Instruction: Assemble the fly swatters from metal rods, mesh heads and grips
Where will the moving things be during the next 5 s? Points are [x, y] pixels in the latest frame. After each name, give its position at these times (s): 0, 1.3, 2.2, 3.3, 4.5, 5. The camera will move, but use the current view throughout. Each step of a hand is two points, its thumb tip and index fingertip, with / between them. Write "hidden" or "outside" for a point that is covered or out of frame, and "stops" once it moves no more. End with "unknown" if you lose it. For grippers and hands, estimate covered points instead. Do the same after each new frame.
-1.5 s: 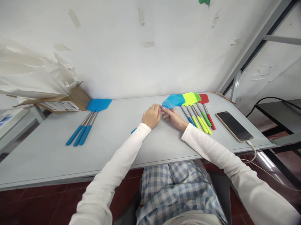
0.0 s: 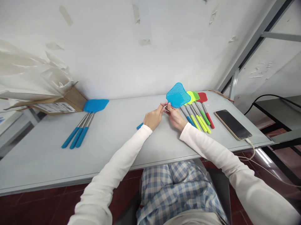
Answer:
blue telescopic fly swatter: [166, 105] [175, 100] [173, 99] [169, 101] [163, 106] [163, 106]
left hand: [164, 110]/[162, 106] [156, 109]/[155, 111] [148, 109]/[148, 111] [142, 110]/[140, 111] [159, 109]/[155, 111] [160, 109]/[156, 107]
right hand: [167, 101]/[165, 105] [189, 90]/[186, 92] [189, 89]/[186, 90] [199, 88]/[198, 86] [171, 98]/[165, 99] [162, 102]/[156, 106]

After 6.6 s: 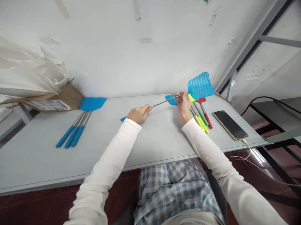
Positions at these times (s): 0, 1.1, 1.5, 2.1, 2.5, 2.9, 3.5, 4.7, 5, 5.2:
blue telescopic fly swatter: [172, 98] [176, 97] [178, 98] [180, 100] [180, 100] [183, 100] [178, 95] [165, 100] stops
left hand: [151, 108]/[149, 111] [138, 107]/[137, 111] [143, 108]/[141, 113] [151, 111]/[149, 114] [151, 110]/[146, 114] [154, 112]/[153, 112] [133, 106]/[131, 111] [129, 102]/[131, 108] [127, 101]/[130, 108] [130, 102]/[133, 108]
right hand: [186, 90]/[178, 94] [200, 84]/[191, 93] [203, 88]/[192, 95] [201, 89]/[191, 97] [203, 88]/[194, 97] [210, 89]/[199, 96] [199, 87]/[189, 88] [195, 91]/[184, 89] [194, 92]/[183, 89] [191, 92]/[181, 89]

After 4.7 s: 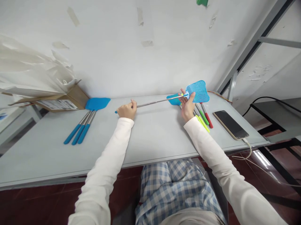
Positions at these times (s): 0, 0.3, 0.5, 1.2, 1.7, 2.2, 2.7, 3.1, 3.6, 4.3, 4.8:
blue telescopic fly swatter: [166, 99] [166, 100] [165, 100] [163, 102] [171, 100] [180, 93] [171, 108] [171, 110] [176, 109] [178, 108] [181, 107]
left hand: [132, 102]/[134, 108] [130, 101]/[133, 107] [133, 101]/[136, 108] [144, 103]/[146, 110] [156, 105]/[158, 107] [152, 106]/[153, 105] [139, 106]/[140, 105] [118, 110]/[108, 105] [107, 111]/[94, 109] [104, 111]/[92, 110] [103, 111]/[93, 109]
right hand: [195, 91]/[185, 89] [195, 92]/[184, 89] [192, 92]/[182, 89] [172, 96]/[160, 92] [170, 94]/[163, 94] [170, 94]/[168, 102] [172, 112]/[171, 111] [175, 113]/[177, 111] [178, 111]/[181, 109] [180, 111]/[182, 108] [183, 110]/[184, 108]

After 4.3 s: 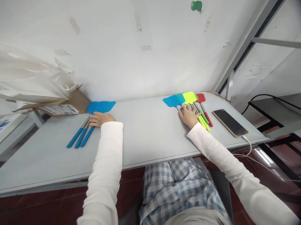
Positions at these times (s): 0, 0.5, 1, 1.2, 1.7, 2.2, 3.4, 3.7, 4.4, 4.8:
blue telescopic fly swatter: [178, 109] [181, 108] [184, 107] [181, 106] [179, 111] stops
blue telescopic fly swatter: [95, 121] [98, 120] [108, 114] [124, 105] [162, 106] [164, 105] [173, 100] [174, 99] [167, 101] [164, 100]
left hand: [106, 115]/[93, 114] [104, 115]/[94, 113] [113, 115]/[108, 109] [126, 107]/[126, 102] [158, 110]/[158, 106] [157, 111]/[156, 110] [157, 111]/[154, 114] [156, 111]/[153, 113] [135, 110]/[133, 114] [130, 111]/[128, 116]
right hand: [180, 111]/[181, 109] [183, 111]/[184, 108] [186, 110]/[187, 108] [180, 109]/[181, 108] [164, 101]/[158, 103] [166, 99]/[161, 103] [181, 91]/[175, 95] [173, 93]/[169, 101] [192, 91]/[187, 95] [189, 88]/[181, 91]

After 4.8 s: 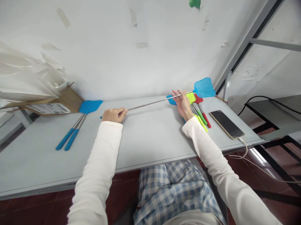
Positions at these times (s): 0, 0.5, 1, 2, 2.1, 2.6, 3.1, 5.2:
blue telescopic fly swatter: [161, 101] [160, 103] [161, 103] [160, 107] [160, 107] [165, 102] [175, 97] [157, 103]
left hand: [126, 111]/[124, 117] [121, 109]/[121, 114] [131, 106]/[130, 111] [146, 107]/[146, 113] [146, 107]/[146, 113] [142, 106]/[141, 113] [144, 107]/[144, 113] [120, 104]/[122, 110]
right hand: [187, 89]/[179, 92] [200, 91]/[191, 87] [185, 93]/[174, 95] [159, 101]/[149, 107] [160, 101]/[149, 106] [175, 93]/[167, 98] [168, 95]/[161, 104] [194, 94]/[184, 92]

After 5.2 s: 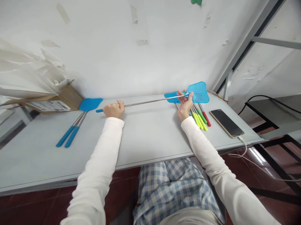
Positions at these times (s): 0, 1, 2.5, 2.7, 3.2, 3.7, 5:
blue telescopic fly swatter: [157, 101] [144, 91] [181, 110] [184, 110] stops
blue telescopic fly swatter: [81, 120] [81, 120] [81, 120] [81, 120] [81, 120] [84, 119] [168, 105]
left hand: [119, 102]/[122, 108] [142, 94]/[149, 105] [184, 112]/[181, 109] [188, 113]/[185, 111] [166, 111]/[166, 107] [90, 123]/[85, 120] [161, 114]/[161, 114]
right hand: [194, 92]/[184, 90] [158, 99]/[156, 98] [188, 117]/[194, 109] [191, 118]/[195, 110] [190, 118]/[193, 111] [173, 124]/[172, 118] [171, 98]/[168, 103]

